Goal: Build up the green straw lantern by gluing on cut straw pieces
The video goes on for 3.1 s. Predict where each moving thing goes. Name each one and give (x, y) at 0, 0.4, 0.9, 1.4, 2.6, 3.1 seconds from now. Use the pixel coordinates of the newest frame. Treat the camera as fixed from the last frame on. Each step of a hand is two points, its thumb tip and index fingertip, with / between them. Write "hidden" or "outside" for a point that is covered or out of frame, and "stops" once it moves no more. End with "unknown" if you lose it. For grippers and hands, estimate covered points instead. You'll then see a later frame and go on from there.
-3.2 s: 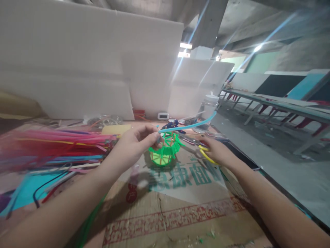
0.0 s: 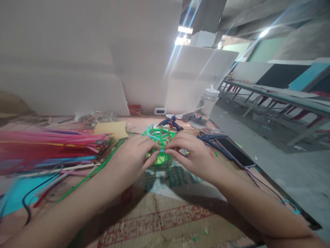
dark blue hot glue gun: (171, 123) (171, 123) (170, 121) (191, 111) (187, 131) (187, 131)
light blue straw piece: (162, 150) (152, 136) (152, 136) (152, 136) (156, 138) (155, 138)
left hand: (159, 151)/(157, 153) (144, 138)/(145, 140) (139, 132)/(139, 133) (142, 133)/(144, 133) (149, 140)/(152, 139) (149, 140)/(152, 140)
right hand: (164, 152)/(164, 153) (182, 128)/(181, 122) (169, 126)/(171, 126) (186, 119)/(184, 120) (182, 141)/(185, 138) (181, 141)/(188, 139)

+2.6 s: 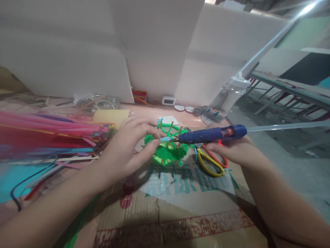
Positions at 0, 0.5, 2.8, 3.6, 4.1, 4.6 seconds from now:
dark blue hot glue gun: (212, 136) (212, 136) (222, 132) (220, 132) (203, 113) (179, 115)
light blue straw piece: (166, 139) (165, 139) (165, 140) (165, 140) (162, 136) (158, 134)
left hand: (156, 141)/(160, 140) (156, 142)/(160, 141) (155, 141)/(160, 141) (156, 141)/(161, 140) (153, 136)/(155, 137) (149, 132)/(149, 133)
right hand: (200, 146)/(202, 141) (198, 145)/(205, 142) (211, 142)/(207, 136) (209, 142)/(210, 136) (196, 118)/(194, 120) (179, 119)/(182, 118)

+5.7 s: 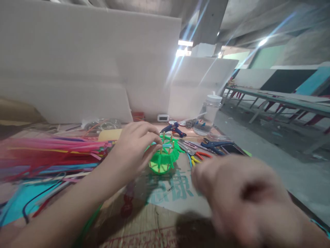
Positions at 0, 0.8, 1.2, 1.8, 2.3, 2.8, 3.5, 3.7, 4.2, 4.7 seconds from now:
left hand: (159, 143)/(158, 145) (160, 145)/(159, 144) (161, 145)/(160, 145) (155, 146)/(159, 140) (156, 146)/(159, 145) (160, 145)/(163, 143) (163, 149)/(169, 144) (162, 149)/(167, 144) (162, 147)/(166, 146) (161, 150)/(167, 144)

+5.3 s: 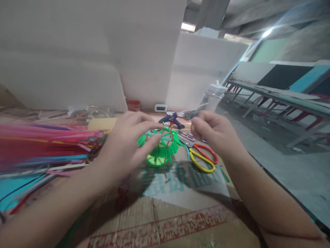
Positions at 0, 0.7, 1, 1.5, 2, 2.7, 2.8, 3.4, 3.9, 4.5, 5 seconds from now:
left hand: (161, 136)/(163, 129) (167, 154)/(165, 166) (126, 116)/(118, 127) (139, 123)/(142, 121) (150, 136)/(158, 132) (155, 136)/(156, 136) stops
right hand: (191, 118)/(202, 134) (187, 127)/(191, 136) (201, 111)/(199, 111) (172, 140)/(166, 133) (167, 140)/(162, 138) (165, 140)/(162, 138) (165, 140)/(162, 139) (166, 140)/(161, 138) (166, 141)/(163, 137) (164, 137)/(164, 139) (164, 138)/(164, 140)

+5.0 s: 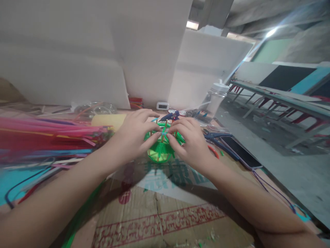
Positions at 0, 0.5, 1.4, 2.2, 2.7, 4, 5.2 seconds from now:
left hand: (161, 132)/(161, 132) (158, 133)/(160, 132) (163, 138)/(170, 130) (162, 138)/(170, 131) (164, 137)/(174, 131) (163, 134)/(170, 126) (156, 138)/(151, 112)
right hand: (168, 134)/(168, 136) (167, 135)/(168, 132) (188, 130)/(191, 130) (183, 128)/(186, 135) (172, 139)/(169, 136) (171, 140)/(169, 141) (184, 126)/(177, 118)

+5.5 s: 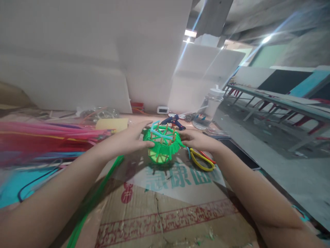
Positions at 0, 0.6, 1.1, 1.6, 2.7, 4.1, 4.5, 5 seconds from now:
light blue straw piece: (163, 136) (152, 135) (152, 135) (152, 135) hidden hidden hidden hidden
light blue straw length: (189, 153) (189, 153) (186, 150) (182, 147) (172, 150) (160, 134) stops
left hand: (156, 143)/(157, 123) (144, 131)/(144, 127) (144, 130)/(142, 126) (143, 129)/(142, 124) (165, 149)/(165, 150) (150, 133)/(152, 131) (152, 135)/(154, 133) (153, 136)/(155, 137)
right hand: (179, 144)/(169, 136) (188, 133)/(190, 138) (183, 154)/(181, 152) (183, 145)/(183, 146) (175, 149)/(174, 151) (171, 135)/(169, 136) stops

